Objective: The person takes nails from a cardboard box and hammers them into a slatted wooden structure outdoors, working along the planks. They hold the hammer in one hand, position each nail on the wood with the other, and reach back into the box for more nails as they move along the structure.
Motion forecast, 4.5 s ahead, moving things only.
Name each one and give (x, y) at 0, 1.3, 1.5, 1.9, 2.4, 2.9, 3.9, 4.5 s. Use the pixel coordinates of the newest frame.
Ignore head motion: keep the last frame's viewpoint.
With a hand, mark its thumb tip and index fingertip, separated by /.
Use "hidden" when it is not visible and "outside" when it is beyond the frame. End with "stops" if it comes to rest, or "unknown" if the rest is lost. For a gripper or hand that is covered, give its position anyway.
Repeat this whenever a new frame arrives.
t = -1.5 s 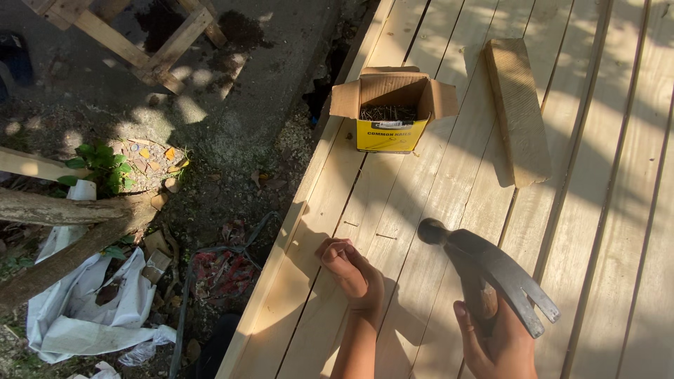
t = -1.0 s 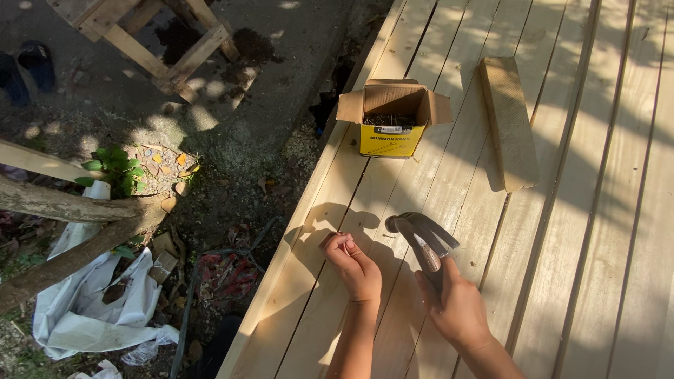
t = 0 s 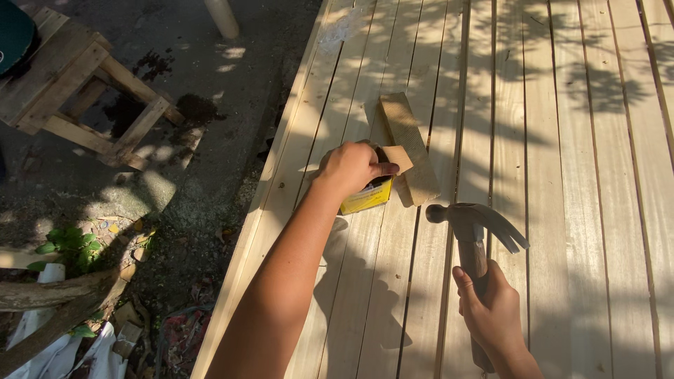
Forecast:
claw hammer: (473, 256) (450, 220) (445, 230) (434, 277) (430, 278) (428, 277) (422, 280) (419, 284)
small steel nail: hidden (407, 244) (407, 261) (335, 257) (342, 270) (357, 273) (363, 272) (356, 269)
left hand: (371, 180)/(364, 175) (398, 245)/(404, 240) (405, 267)/(410, 267) (341, 261)/(341, 254) (337, 269)/(334, 268) (356, 270)/(352, 271) (362, 271)/(360, 271) (330, 271)/(319, 255)
right hand: (454, 269)/(465, 279) (416, 241)/(427, 233) (415, 256)/(427, 246) (413, 291)/(424, 295) (410, 291)/(419, 295) (406, 290)/(415, 294) (410, 290)/(417, 301) (415, 311)/(424, 296)

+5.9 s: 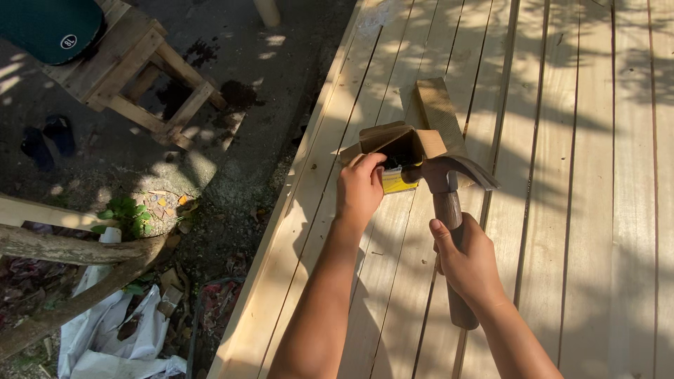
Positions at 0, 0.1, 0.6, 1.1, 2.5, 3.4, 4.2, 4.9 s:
claw hammer: (448, 211) (450, 194) (439, 194) (461, 187) (488, 278) (491, 280) (482, 279) (450, 293)
small steel nail: hidden hidden hidden hidden (382, 259) (410, 265) stops
left hand: (376, 168)/(381, 160) (380, 143)/(386, 137) (387, 155)/(389, 157) (378, 161)/(386, 151) (377, 259)/(376, 257) (405, 268)/(402, 269) stops
right hand: (433, 222)/(442, 234) (435, 204)/(440, 217) (426, 200)/(427, 212) (440, 196)/(443, 200) (464, 290)/(472, 292) (466, 292)/(475, 291) (466, 290)/(474, 297) (447, 315)/(466, 304)

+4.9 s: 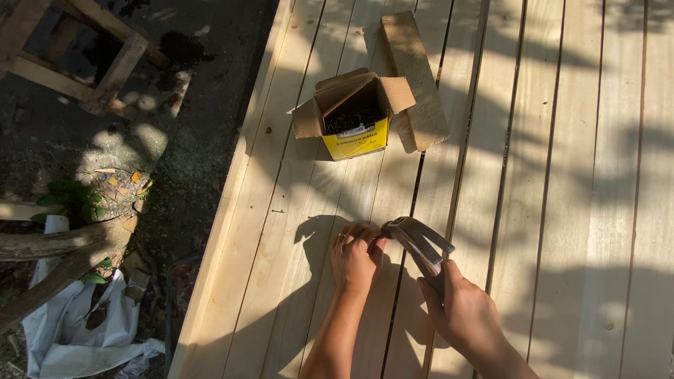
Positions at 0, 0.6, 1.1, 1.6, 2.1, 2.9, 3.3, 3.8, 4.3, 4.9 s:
claw hammer: (427, 258) (456, 266) (437, 227) (458, 201) (490, 230) (517, 239) (500, 226) (474, 210) (462, 217) (475, 223)
small steel nail: hidden hidden hidden hidden hidden (470, 181) (438, 216) (390, 239) (399, 247) (406, 253)
left hand: (384, 237)/(379, 232) (343, 234)/(341, 225) (339, 184)/(340, 170) (361, 114)/(362, 114) (351, 128)/(354, 124) (469, 179)/(466, 172) (439, 218)/(437, 212) (388, 238)/(384, 237) (394, 247)/(393, 246) (406, 258)/(407, 255)
right hand: (424, 281)/(444, 267) (433, 280)/(452, 270) (424, 248)/(443, 237) (441, 210)/(446, 224) (475, 231)/(473, 240) (503, 235)/(494, 245) (485, 223)/(481, 235) (460, 204)/(457, 219) (448, 213)/(445, 228) (461, 218)/(458, 233)

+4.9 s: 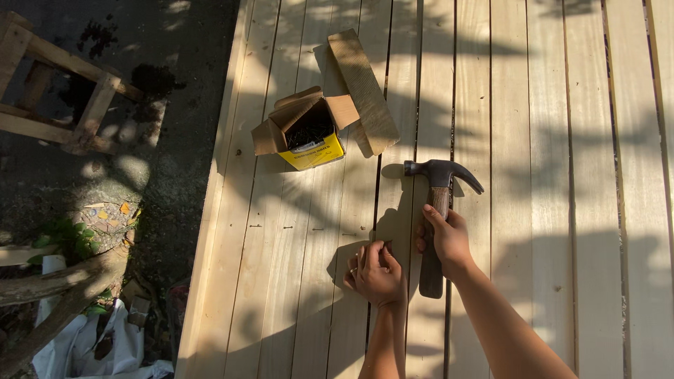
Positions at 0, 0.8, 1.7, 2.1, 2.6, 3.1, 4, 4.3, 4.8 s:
claw hammer: (438, 207) (441, 204) (456, 207) (444, 235) (428, 234) (436, 229) (482, 204) (568, 178) (653, 199)
yellow cardboard nail box: (306, 132) (306, 132) (306, 132) (306, 132) (306, 132) (306, 132) (309, 130) (436, 135) (529, 132)
left hand: (384, 249)/(384, 246) (389, 245)/(387, 244) (397, 240)/(397, 241) (392, 236)/(393, 239) (383, 231)/(382, 235) (372, 255)/(345, 238) (301, 148)/(301, 150) (407, 157)/(409, 153) (487, 124)/(488, 128)
right hand: (426, 205)/(425, 219) (427, 203)/(427, 216) (442, 215)/(451, 223) (440, 255)/(455, 243) (434, 258)/(445, 248) (436, 255)/(447, 244) (473, 219)/(476, 228) (550, 183)/(547, 193) (631, 205)/(619, 211)

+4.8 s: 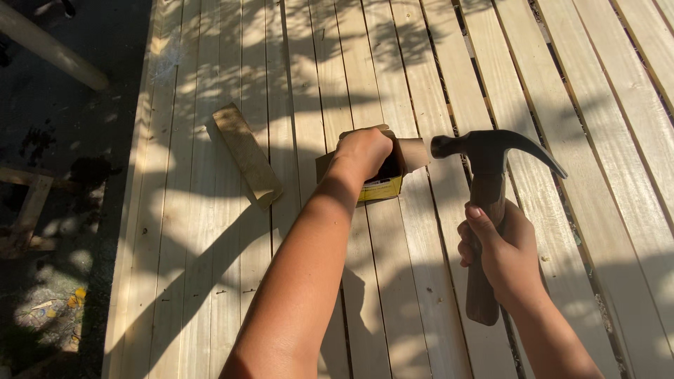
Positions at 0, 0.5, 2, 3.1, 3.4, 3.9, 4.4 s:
claw hammer: (487, 200) (458, 206) (394, 275) (396, 276) (373, 284) (372, 278) (385, 254)
left hand: (374, 156)/(377, 159) (361, 164)/(362, 167) (323, 274)/(322, 273) (335, 275)/(335, 274) (335, 276)/(335, 273) (321, 295)/(309, 283) (316, 286)/(304, 275)
right hand: (470, 210)/(470, 215) (442, 214)/(443, 222) (381, 298)/(387, 289) (386, 294)/(396, 290) (377, 304)/(388, 289) (378, 302)/(388, 281) (384, 279)/(398, 266)

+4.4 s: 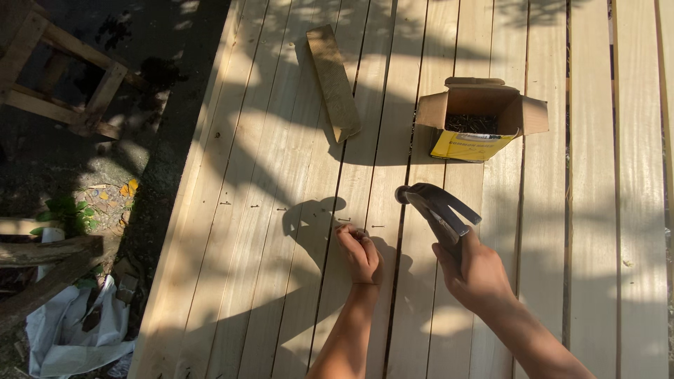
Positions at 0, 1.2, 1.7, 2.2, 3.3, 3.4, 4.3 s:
claw hammer: (445, 226) (558, 207) (482, 244) (460, 241) (457, 243) (457, 243) (461, 237)
small steel nail: hidden (474, 127) (403, 245) (404, 254) (419, 226) (417, 226) (414, 235)
left hand: (362, 239)/(354, 226) (464, 135)/(471, 122) (409, 249)/(399, 237) (409, 254)/(395, 247) (413, 240)/(415, 219) (415, 240)/(415, 222) (417, 238)/(404, 231)
right hand: (439, 250)/(456, 242) (527, 214)/(532, 222) (464, 248)/(472, 258) (458, 260)/(472, 253) (456, 264)/(470, 256) (455, 263)/(468, 256) (458, 257)/(474, 254)

